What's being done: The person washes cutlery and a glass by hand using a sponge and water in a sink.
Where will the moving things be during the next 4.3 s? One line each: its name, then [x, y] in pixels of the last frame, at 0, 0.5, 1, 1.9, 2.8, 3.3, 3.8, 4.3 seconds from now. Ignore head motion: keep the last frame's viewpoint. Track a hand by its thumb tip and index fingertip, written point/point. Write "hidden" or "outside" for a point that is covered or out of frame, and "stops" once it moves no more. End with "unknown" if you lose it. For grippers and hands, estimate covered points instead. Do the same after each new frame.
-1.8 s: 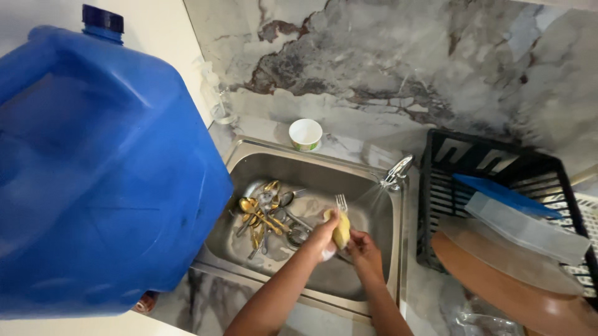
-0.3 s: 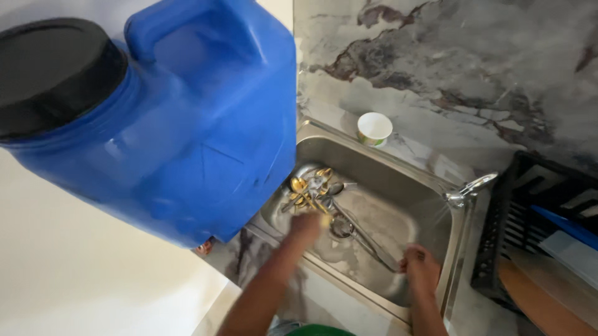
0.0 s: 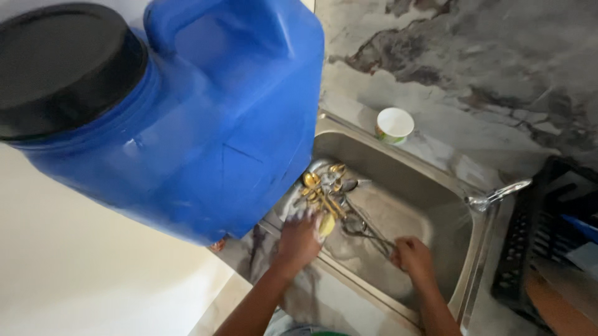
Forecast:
round yellow sponge: [326, 225] [326, 221] [326, 222] [419, 227] [476, 217] [457, 203] [449, 221] [451, 218]
silver fork: [377, 243] [374, 240] [371, 238] [448, 237] [425, 260] [435, 252] [423, 252] [424, 251]
left hand: [319, 242]/[323, 218] [324, 236]/[322, 217] [325, 236]/[322, 219] [434, 225]/[423, 215] [476, 205]/[476, 206] [467, 222]/[450, 208] [433, 225]/[450, 214] [448, 230]/[446, 222]
right hand: [399, 246]/[396, 249] [350, 230]/[356, 219] [361, 242]/[363, 234] [464, 231]/[459, 224] [425, 263]/[430, 255] [439, 260]/[429, 252] [425, 254]/[418, 255] [426, 258]/[416, 257]

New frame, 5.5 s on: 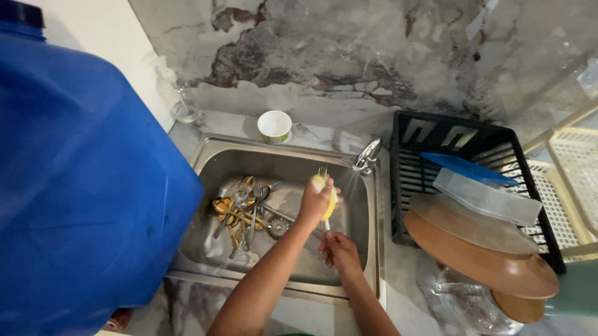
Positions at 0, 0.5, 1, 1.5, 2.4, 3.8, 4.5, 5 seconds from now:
round yellow sponge: [326, 198] [328, 207] [310, 237] [302, 245] [311, 244] [300, 231] [350, 192] [354, 189]
silver fork: [325, 207] [329, 205] [320, 232] [321, 237] [336, 218] [335, 200] [338, 253] [335, 242]
left hand: [335, 181]/[331, 179] [341, 208]/[335, 197] [325, 242]/[316, 246] [314, 257]/[309, 257] [323, 256]/[318, 245] [317, 231]/[309, 223] [339, 177]/[345, 180] [358, 182]/[352, 180]
right hand: [329, 237]/[322, 242] [327, 238]/[330, 236] [334, 233]/[335, 226] [345, 230]/[345, 226] [357, 180]/[341, 190] [348, 189]/[341, 183] [340, 237]/[333, 240] [335, 235]/[330, 231]

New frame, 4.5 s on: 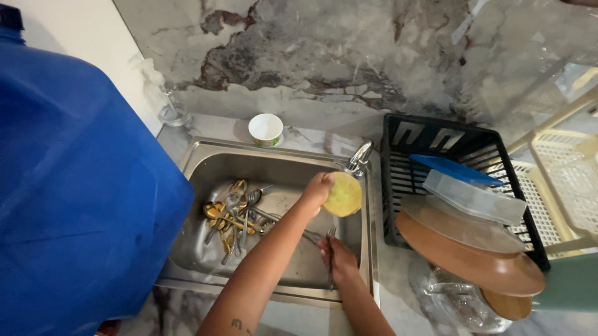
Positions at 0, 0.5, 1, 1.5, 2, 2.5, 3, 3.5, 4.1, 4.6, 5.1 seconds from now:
round yellow sponge: [342, 194] [346, 191] [352, 196] [364, 181] [361, 178] [345, 191] [326, 196] [321, 206] [316, 226] [289, 206] [305, 225]
silver fork: [331, 255] [328, 244] [328, 247] [329, 243] [328, 247] [332, 242] [331, 245] [324, 241] [321, 238] [298, 234] [296, 221]
left hand: [331, 179]/[337, 182] [350, 184]/[344, 182] [361, 171]/[346, 191] [360, 183]/[353, 170] [349, 150]/[353, 169] [357, 178]/[351, 182] [347, 211]/[341, 211] [330, 197]/[321, 203] [335, 248]/[316, 241] [291, 189]/[293, 213] [304, 211]/[313, 226]
right hand: [333, 239]/[326, 242] [328, 237]/[322, 233] [330, 235]/[330, 231] [328, 239]/[334, 231] [327, 236]/[327, 230] [334, 233]/[334, 232] [330, 239]/[326, 235] [326, 241]/[318, 234] [321, 255]/[317, 252] [309, 250]/[305, 254] [310, 254]/[304, 251]

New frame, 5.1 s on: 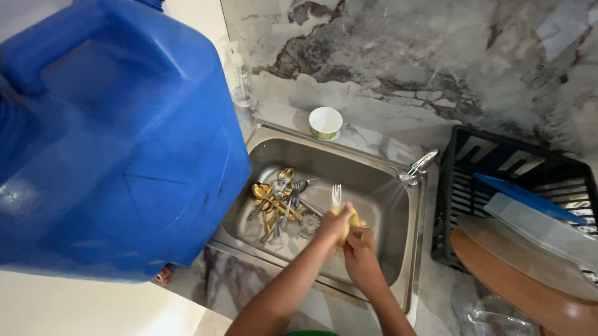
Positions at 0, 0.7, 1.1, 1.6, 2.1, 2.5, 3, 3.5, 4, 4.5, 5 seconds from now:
round yellow sponge: [349, 222] [337, 222] [279, 212] [278, 214] [287, 207] [308, 242] [307, 245] [306, 246] [305, 247] [305, 246] [334, 216]
silver fork: [340, 217] [367, 223] [278, 200] [276, 195] [274, 195] [279, 201] stops
left hand: [351, 208]/[356, 225] [352, 232]/[348, 234] [290, 208]/[288, 209] [283, 200]/[281, 199] [302, 212]/[286, 204] [319, 257]/[312, 240] [315, 260]/[309, 243] [314, 260]/[308, 243] [315, 261]/[308, 244] [315, 260]/[307, 244] [345, 218]/[335, 207]
right hand: [348, 252]/[342, 248] [405, 221]/[398, 219] [348, 252]/[350, 255] [339, 271]/[341, 275] [338, 270]/[342, 273] [337, 269]/[341, 272] [340, 268]/[344, 273] [340, 269]/[343, 272] [339, 268]/[341, 270] [340, 260]/[342, 256] [395, 194]/[382, 188]

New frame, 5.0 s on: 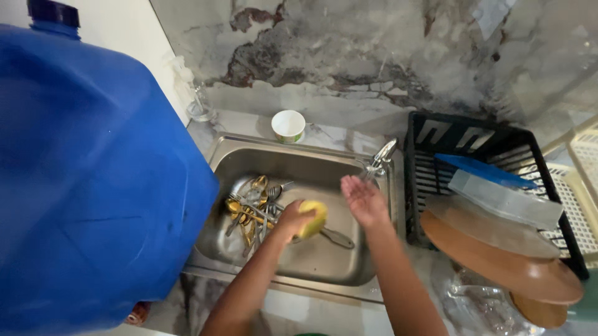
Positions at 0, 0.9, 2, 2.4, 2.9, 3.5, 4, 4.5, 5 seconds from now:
round yellow sponge: [312, 217] [363, 200] [363, 207] [362, 209] [366, 208] [361, 208] [358, 195] [359, 187] [358, 177]
left hand: [323, 218]/[312, 208] [374, 178]/[375, 179] [385, 170]/[366, 182] [386, 177]/[378, 172] [369, 153]/[367, 177] [382, 176]/[386, 179] [359, 193]/[357, 186] [374, 167]/[379, 175] [379, 177]/[363, 191]
right hand: [367, 186]/[354, 182] [356, 224]/[357, 217] [367, 222]/[367, 210] [365, 223]/[365, 211] [366, 222]/[365, 213] [375, 212]/[368, 208] [362, 198]/[358, 187] [368, 207]/[361, 198] [343, 242]/[338, 244]

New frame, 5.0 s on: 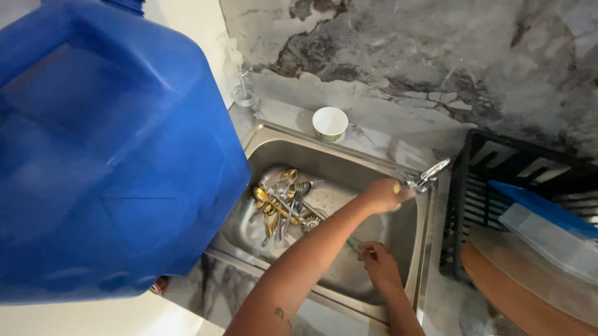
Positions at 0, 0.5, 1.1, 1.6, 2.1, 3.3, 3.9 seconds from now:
round yellow sponge: [396, 189] [344, 186] [261, 234] [263, 237] stops
left hand: [421, 194]/[399, 205] [361, 163]/[346, 189] [270, 238]/[268, 233] [270, 242]/[267, 240] [269, 246]/[268, 241] stops
right hand: [366, 253]/[360, 253] [359, 260]/[354, 259] [387, 308]/[391, 284] outside/[377, 307] [321, 270]/[324, 254] outside outside

